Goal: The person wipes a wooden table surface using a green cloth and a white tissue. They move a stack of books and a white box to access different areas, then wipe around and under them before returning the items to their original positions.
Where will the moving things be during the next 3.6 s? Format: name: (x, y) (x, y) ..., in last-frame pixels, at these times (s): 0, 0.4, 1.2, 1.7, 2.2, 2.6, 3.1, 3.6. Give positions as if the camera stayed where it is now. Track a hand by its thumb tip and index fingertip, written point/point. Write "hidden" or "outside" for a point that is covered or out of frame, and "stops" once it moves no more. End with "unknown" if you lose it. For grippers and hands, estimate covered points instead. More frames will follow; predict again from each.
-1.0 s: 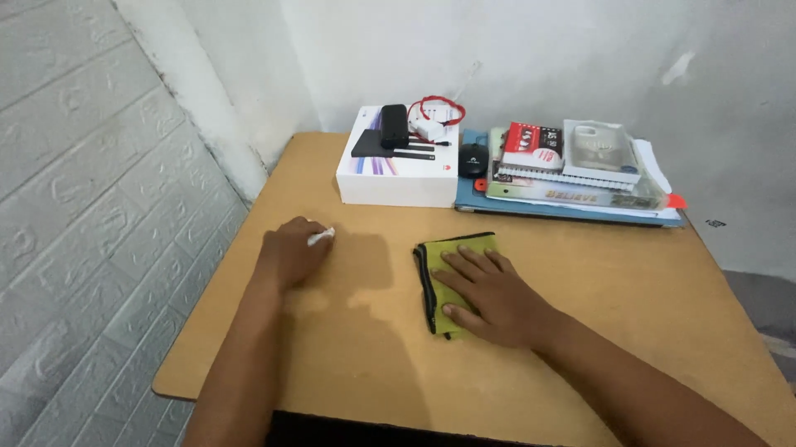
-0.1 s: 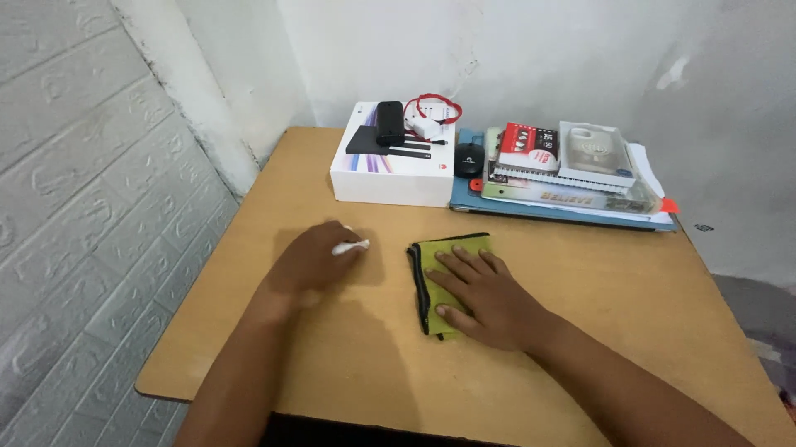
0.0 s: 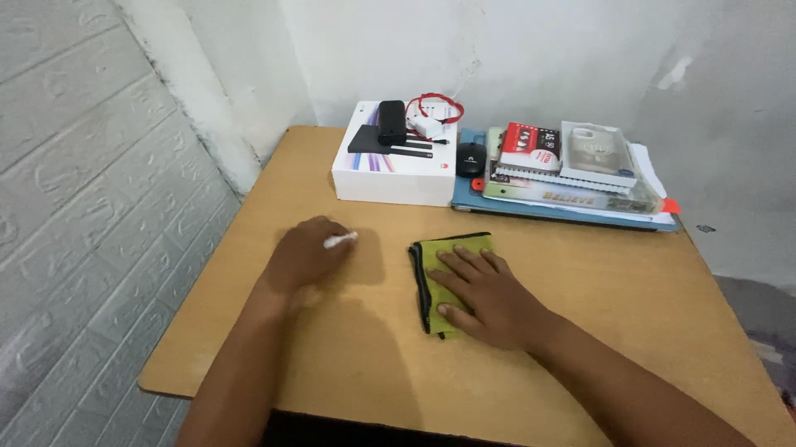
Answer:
white tissue: (340, 240) (307, 228) (320, 218) (413, 242) (438, 228) (454, 221) stops
green cloth with black trim: (451, 283) (451, 283) (451, 283) (418, 323) (436, 308) (450, 285) (451, 278) (451, 278)
left hand: (351, 238)/(350, 235) (317, 227)/(313, 224) (333, 237)/(323, 222) (417, 265)/(420, 258) (437, 322)/(443, 245) (431, 303)/(429, 270) (421, 289)/(414, 265) (392, 267)/(389, 240)
right hand: (439, 305)/(428, 274) (438, 303)/(430, 275) (438, 305)/(429, 276) (415, 359)/(401, 339) (434, 304)/(433, 276) (454, 274)/(451, 242) (462, 258)/(473, 230) (463, 260)/(482, 220)

